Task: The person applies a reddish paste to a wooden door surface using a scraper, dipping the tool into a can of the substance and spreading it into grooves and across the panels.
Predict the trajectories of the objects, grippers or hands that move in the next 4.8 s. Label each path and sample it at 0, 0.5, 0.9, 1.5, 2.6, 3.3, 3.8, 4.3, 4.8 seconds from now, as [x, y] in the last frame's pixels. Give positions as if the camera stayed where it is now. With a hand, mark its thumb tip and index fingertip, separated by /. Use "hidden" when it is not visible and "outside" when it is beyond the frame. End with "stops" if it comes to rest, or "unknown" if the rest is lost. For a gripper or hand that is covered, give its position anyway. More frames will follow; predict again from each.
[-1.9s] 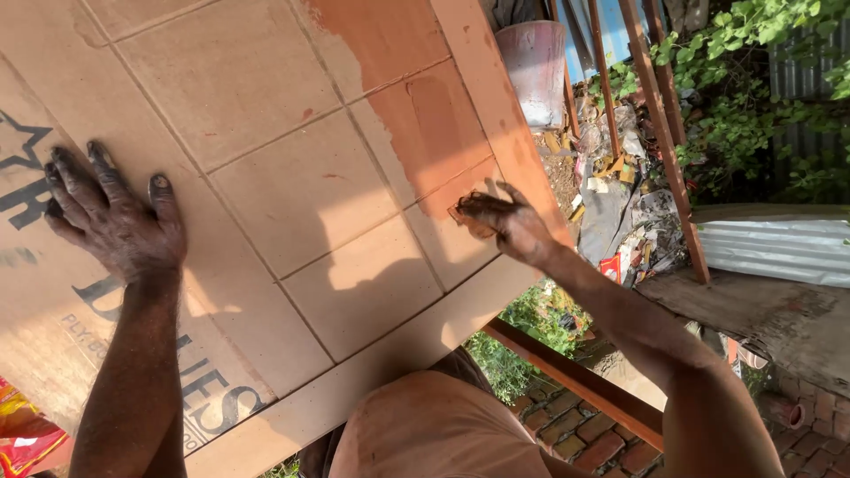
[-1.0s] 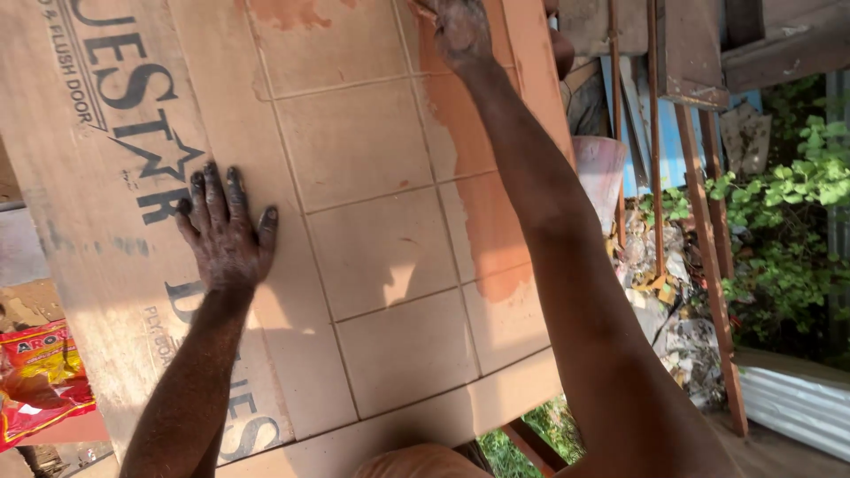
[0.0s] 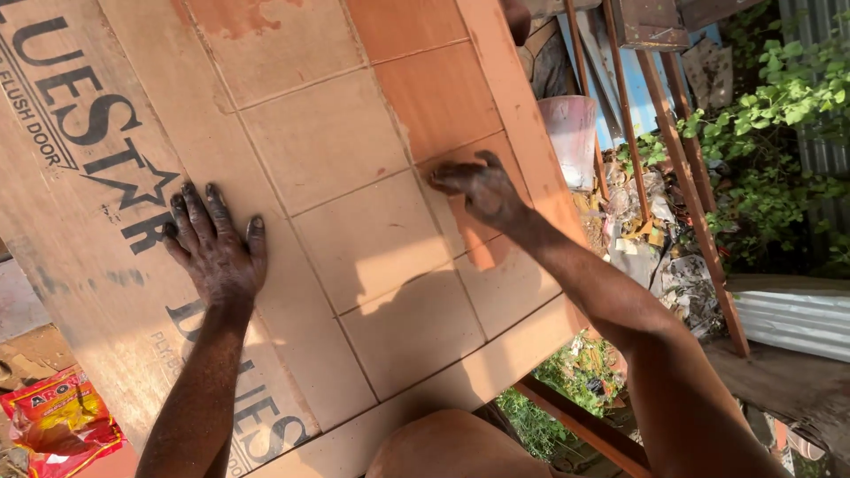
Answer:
paste-covered flat scraper: [444, 181] [424, 148] [436, 207] [477, 292] [304, 125] [290, 98] [348, 289] [316, 268] [269, 277]
left hand: [258, 216]/[207, 184] [256, 217]/[207, 184] [256, 220]/[205, 187] [254, 203]/[203, 177] [231, 205]/[176, 174] [203, 215]/[150, 176] [94, 197]/[39, 151] [101, 178]/[37, 133] [120, 151]/[62, 109]
right hand: [471, 187]/[441, 182] [451, 162]/[419, 139] [468, 220]/[427, 207] [496, 292]/[466, 279] [324, 151]/[302, 112] [306, 106]/[291, 103] [378, 310]/[348, 288] [334, 286]/[325, 257] [266, 303]/[279, 263]

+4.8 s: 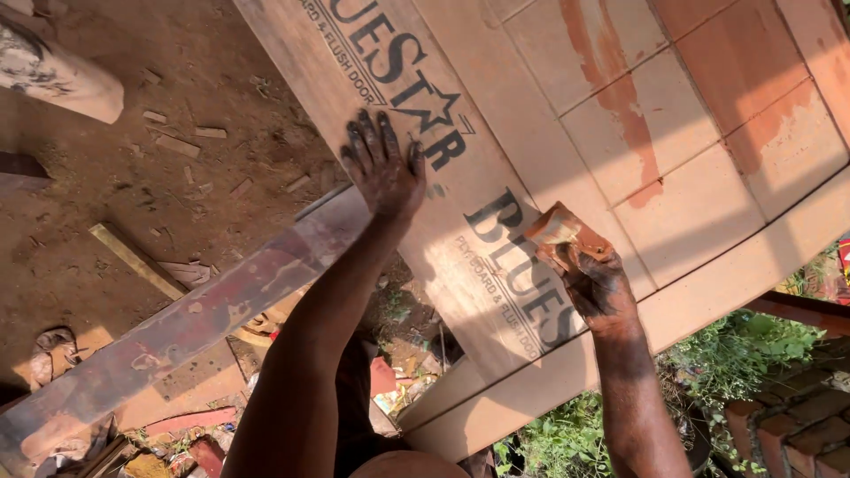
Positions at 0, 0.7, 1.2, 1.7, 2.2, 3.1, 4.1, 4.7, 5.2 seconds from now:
paste-covered flat scraper: [564, 236] [505, 153] outside outside outside [541, 71] outside [452, 21] outside
left hand: [417, 143]/[379, 114] [372, 44]/[337, 8] [398, 70]/[368, 38] [393, 51]/[363, 18] [410, 73]/[387, 47] [392, 73]/[363, 41] [359, 32]/[332, 2] [357, 17]/outside [379, 40]/[353, 14]
right hand: [575, 256]/[564, 225] [509, 171]/[506, 142] outside outside outside [557, 88]/[532, 56] outside [465, 22]/[448, 31] outside

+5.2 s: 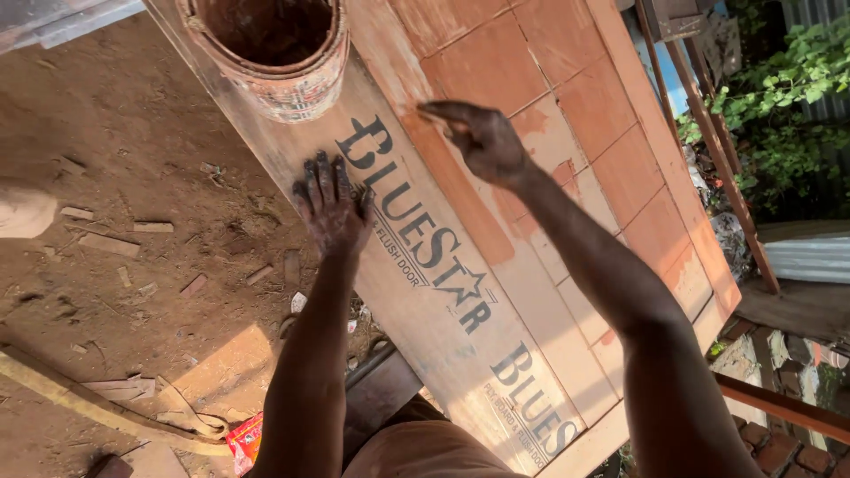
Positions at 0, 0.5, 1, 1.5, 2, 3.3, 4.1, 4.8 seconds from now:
paste-covered flat scraper: [436, 117] [361, 74] [290, 33] [435, 100] [497, 230] [403, 48] [517, 271] [471, 223]
left hand: [370, 189]/[335, 158] [375, 195]/[341, 164] [375, 188]/[343, 158] [368, 188]/[331, 157] [362, 182]/[323, 151] [360, 176]/[320, 141] [354, 171]/[311, 135] [363, 184]/[323, 149]
right hand: [465, 130]/[427, 114] [285, 41]/[261, 40] [286, 28]/[257, 40] [475, 94]/[433, 90] [504, 236]/[484, 226] [409, 46]/[398, 45] [523, 272]/[506, 262] [483, 229]/[472, 229]

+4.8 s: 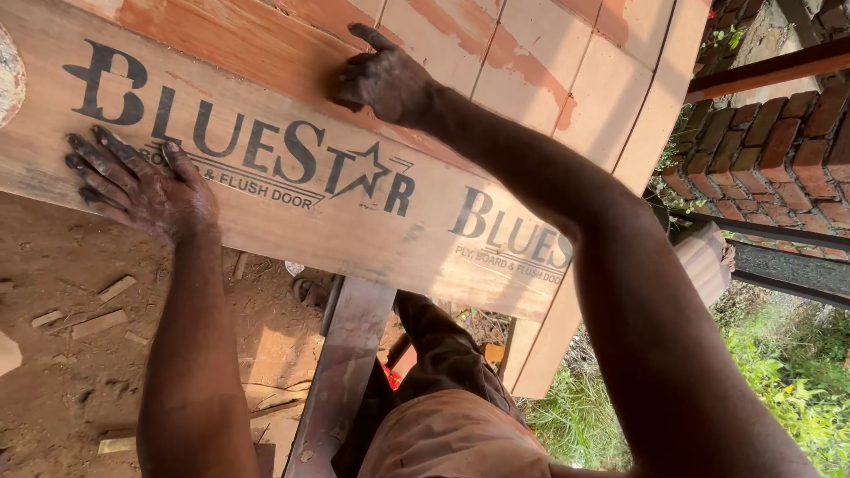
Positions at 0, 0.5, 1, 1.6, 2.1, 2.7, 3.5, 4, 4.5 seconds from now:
paste-covered flat scraper: [345, 93] [458, 142] [366, 6] [353, 34] [364, 76] [403, 119] [454, 150] [496, 149] [539, 163]
left hand: [170, 136]/[93, 125] [177, 118]/[103, 121] [181, 109]/[102, 107] [180, 106]/[104, 104] [204, 115]/[135, 113] [221, 124]/[155, 122] [269, 177]/[207, 175] [346, 192]/[284, 194] [345, 184]/[283, 185]
right hand: [364, 92]/[353, 100] [468, 139]/[442, 138] [382, 11]/outside [362, 37]/[347, 42] [372, 81]/[350, 74] [411, 127]/[389, 118] [465, 145]/[453, 159] [524, 145]/[489, 153] [549, 153]/[512, 153]

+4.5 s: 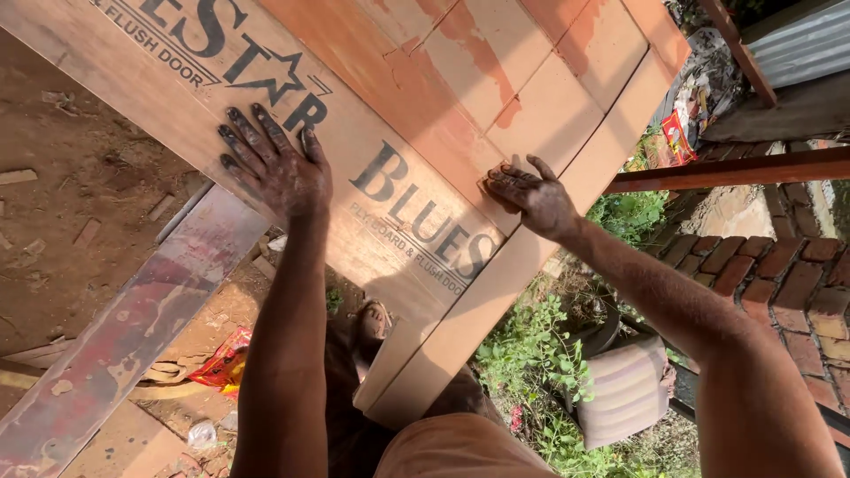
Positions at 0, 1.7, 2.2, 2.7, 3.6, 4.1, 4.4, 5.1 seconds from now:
paste-covered flat scraper: [501, 193] outside [445, 87] outside outside [514, 96] outside outside
left hand: [308, 127]/[253, 107] [309, 121]/[255, 96] [311, 109]/[257, 86] [322, 115]/[272, 91] [330, 130]/[278, 139] [335, 114]/[280, 126] [331, 113]/[277, 125] [319, 98]/[263, 110]
right hand: [512, 186]/[478, 175] outside [468, 81]/[435, 81] outside outside [532, 92]/[510, 95] outside outside

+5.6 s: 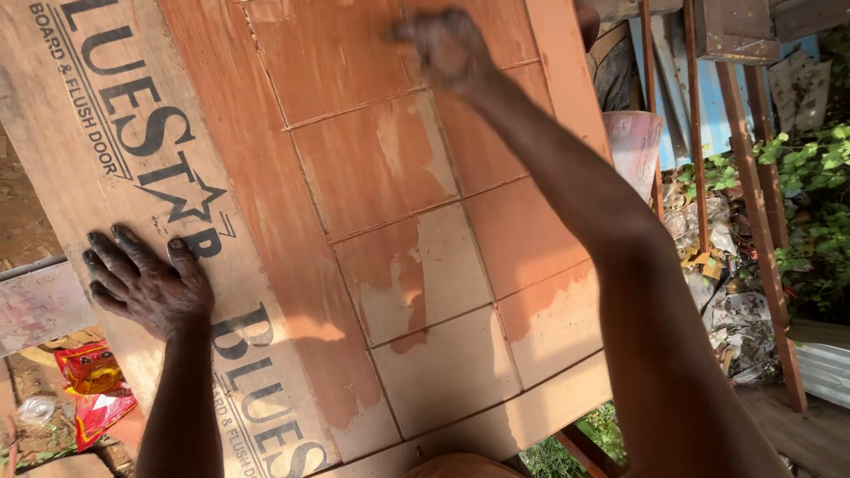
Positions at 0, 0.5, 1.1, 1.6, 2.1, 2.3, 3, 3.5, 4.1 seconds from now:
paste-covered flat scraper: [401, 33] [440, 186] [399, 140] [377, 73] [485, 384] [431, 252] [408, 195] [419, 210] [432, 230]
left hand: [174, 234]/[109, 223] [177, 237]/[114, 228] [171, 253]/[110, 243] [169, 239]/[107, 232] [181, 284]/[125, 278] [208, 321]/[150, 299] [211, 316]/[158, 290] [218, 314]/[167, 292] [227, 298]/[167, 275]
right hand: [435, 66]/[413, 52] [460, 192]/[437, 184] [425, 169]/[399, 142] [392, 108]/[373, 100] [507, 387]/[475, 366] [457, 264]/[422, 249] [433, 211]/[400, 197] unknown

